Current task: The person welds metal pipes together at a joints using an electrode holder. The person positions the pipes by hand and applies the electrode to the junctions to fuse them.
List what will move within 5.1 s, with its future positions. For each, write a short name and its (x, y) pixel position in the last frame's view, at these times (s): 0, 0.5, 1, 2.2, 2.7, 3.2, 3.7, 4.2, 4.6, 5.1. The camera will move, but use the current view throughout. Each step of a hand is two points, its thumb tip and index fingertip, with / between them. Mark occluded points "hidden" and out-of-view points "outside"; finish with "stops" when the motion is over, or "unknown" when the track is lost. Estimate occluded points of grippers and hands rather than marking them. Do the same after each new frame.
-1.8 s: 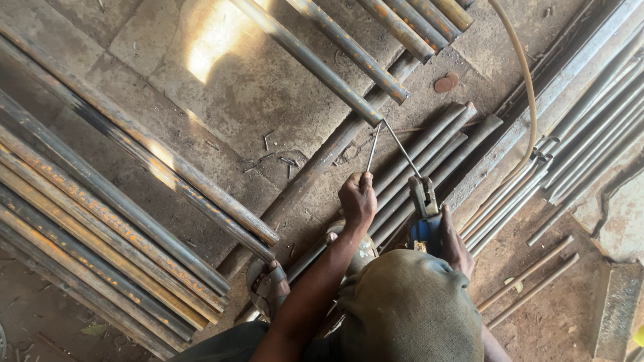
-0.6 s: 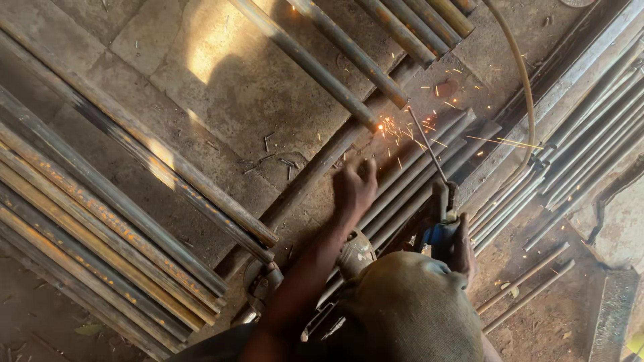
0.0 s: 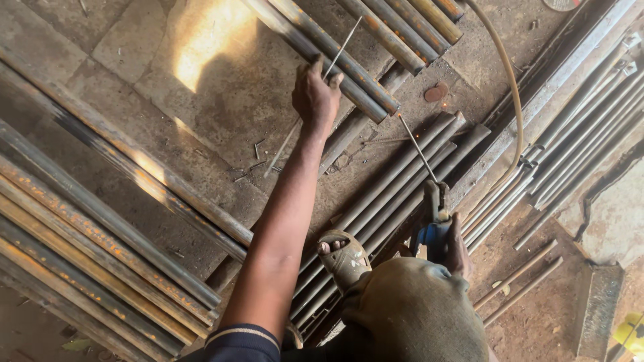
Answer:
blue electrode holder: (436, 219) (429, 215) (427, 211) (423, 208) (469, 186) (467, 164) (445, 167) stops
thin welding rod: (316, 93) (317, 84) (319, 79) (320, 79) (325, 97) (309, 71) (163, 202) (186, 161) (215, 165) (271, 117)
gray steel pipe: (315, 58) (320, 58) (319, 55) (313, 51) (316, 49) (341, 32) (334, 41) stops
rust-spotted steel pipe: (336, 53) (342, 52) (342, 50) (333, 44) (336, 42) (364, 27) (353, 36) stops
brownish steel pipe: (131, 148) (131, 148) (131, 148) (131, 148) (131, 148) (131, 148) (134, 156) (132, 120) (174, 107) (264, 77)
left hand: (341, 77)/(320, 58) (349, 68)/(320, 47) (351, 67)/(321, 45) (349, 67)/(322, 47) (347, 65)/(325, 71) (329, 56)/(322, 68) (180, 160)/(155, 167) (202, 129)/(192, 139) (234, 135)/(225, 141) (297, 100)/(282, 82)
right hand: (457, 218)/(456, 229) (426, 238)/(449, 219) (426, 232)/(446, 216) (409, 234)/(466, 209) (452, 193)/(477, 191) (468, 164)/(488, 171) (425, 96)/(416, 87) (429, 101)/(433, 106) (413, 158)/(419, 151) (368, 161)/(374, 146)

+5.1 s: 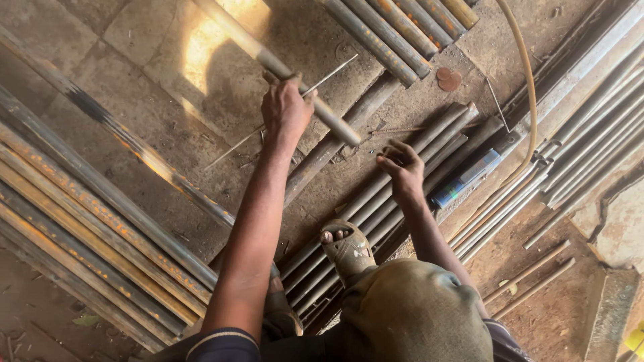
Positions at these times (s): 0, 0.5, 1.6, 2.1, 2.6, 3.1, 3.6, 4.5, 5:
blue electrode holder: (473, 175) (473, 175) (473, 175) (473, 175) (475, 181) (487, 238) (432, 224) (426, 227) (427, 231)
thin welding rod: (284, 111) (306, 102) (343, 177) (364, 164) (368, 162) (369, 161) (370, 160) (370, 160) (366, 168)
brownish steel pipe: (279, 70) (302, 62) (302, 57) stops
left hand: (311, 94)/(296, 75) (333, 87)/(319, 70) (342, 186)/(341, 185) (362, 171)/(364, 178) (366, 172)/(365, 178) (365, 171)/(365, 177) (366, 170)/(367, 178) (366, 172)/(368, 178) (367, 172)/(362, 174)
right hand: (381, 160)/(388, 144) (370, 137)/(379, 125) (372, 130)/(377, 120) (384, 131)/(394, 117) (455, 174)/(478, 177) (470, 257)/(473, 224) (435, 241)/(459, 219) (435, 242)/(455, 221) (428, 246)/(455, 222)

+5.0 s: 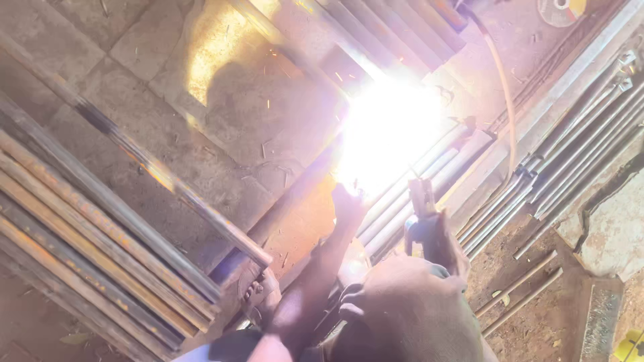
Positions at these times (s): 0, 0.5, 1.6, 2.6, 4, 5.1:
blue electrode holder: (425, 217) (425, 215) (440, 212) (434, 211) (451, 201) (453, 189)
thin welding rod: (361, 172) (357, 180) (327, 79) (328, 84) (336, 56) (196, 164)
brownish steel pipe: (304, 63) (304, 63) (322, 57) (312, 52) (332, 57) (337, 62)
rusty steel pipe with black patch: (135, 152) (135, 152) (135, 152) (135, 152) (135, 152) (171, 136)
left hand: (363, 176)/(358, 178) (360, 179)/(355, 179) (338, 85)/(330, 74) (348, 69)/(334, 71) (344, 52)/(336, 68) (206, 137)/(197, 143)
right hand: (424, 244)/(448, 220) (425, 242)/(452, 218) (415, 244)/(466, 215) (414, 235)/(457, 207) (453, 186)/(484, 188) (443, 144)/(433, 152)

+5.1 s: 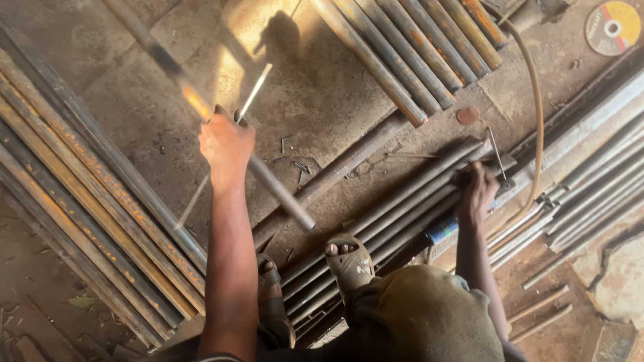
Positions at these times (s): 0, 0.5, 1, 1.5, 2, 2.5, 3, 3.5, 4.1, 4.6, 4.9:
blue electrode holder: (451, 223) (451, 223) (451, 223) (451, 223) (451, 223) (451, 223) (451, 223) (489, 220) (471, 256) (454, 245) (455, 245)
thin welding rod: (225, 146) (292, 127) (343, 115) (350, 115) (362, 160) (380, 181) (391, 181) (399, 180) (397, 181) (399, 180) (396, 186)
rusty steel pipe with black patch: (209, 116) (303, 96) (362, 77) stops
small rusty metal disc: hidden (411, 192) (416, 164) (412, 148) (411, 146) (412, 146) (416, 150) stops
left hand: (240, 121)/(230, 126) (315, 108)/(290, 84) (382, 99)/(364, 68) (383, 100)/(362, 76) (354, 179)/(353, 166) (376, 195)/(374, 183) (387, 190)/(390, 195) (393, 191)/(395, 199) stops
right hand: (478, 164)/(466, 170) (409, 193)/(413, 182) (419, 164)/(418, 157) (416, 153)/(417, 146) (406, 153)/(414, 140) (404, 151)/(413, 138) (417, 158)/(433, 143) (480, 211)/(475, 212) (451, 274)/(478, 256) (453, 278)/(461, 265) (445, 280)/(450, 267)

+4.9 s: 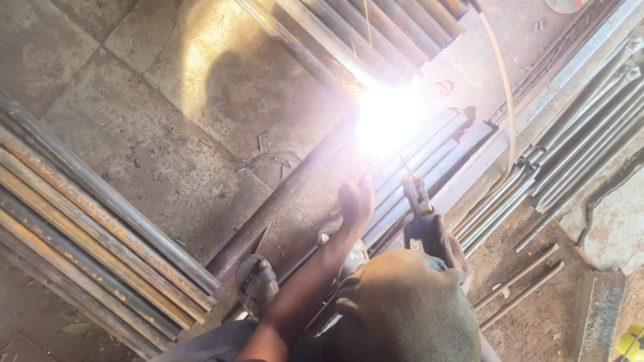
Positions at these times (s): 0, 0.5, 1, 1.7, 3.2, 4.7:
blue electrode holder: (422, 213) (423, 213) (441, 217) (434, 218) (447, 220) (441, 190)
thin welding rod: (367, 169) (368, 168) (383, 162) (312, 101) (315, 98) (323, 65)
left hand: (367, 174)/(368, 178) (368, 176)/(370, 183) (378, 168)/(373, 190) (329, 62)/(319, 65) (335, 66)/(323, 76) (339, 60)/(310, 55)
right hand: (429, 253)/(433, 240) (428, 254)/(440, 235) (426, 255)/(443, 234) (425, 257)/(451, 233) (419, 253)/(463, 222) (432, 99)/(432, 89)

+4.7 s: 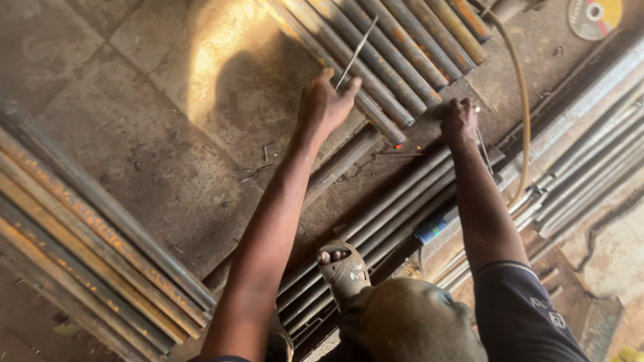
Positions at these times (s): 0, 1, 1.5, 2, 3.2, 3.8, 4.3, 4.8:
blue electrode holder: (439, 223) (439, 223) (439, 223) (439, 223) (439, 223) (439, 223) (439, 223) (459, 207)
thin welding rod: (342, 78) (180, 149) (227, 161) (281, 137) (310, 116) (347, 202) (350, 201) (355, 198)
rusty steel pipe with black patch: (334, 70) (347, 82) stops
dark gray steel pipe: (109, 201) (116, 172) (210, 135) (277, 107) (305, 96) stops
small rusty metal disc: hidden hidden hidden (369, 186) (367, 163) stops
left hand: (360, 77)/(329, 67) (176, 152)/(171, 168) (241, 138)/(233, 140) (303, 120)/(290, 101) (323, 124)/(298, 112) (345, 211)/(345, 212) (349, 206)/(351, 208) (351, 206)/(354, 207)
right hand: (449, 116)/(450, 106) (460, 171)/(459, 171) (435, 186)/(434, 176) (364, 197)/(375, 179) (363, 170)/(372, 160) (359, 172)/(370, 158) (358, 169)/(369, 156) (450, 205)/(457, 220)

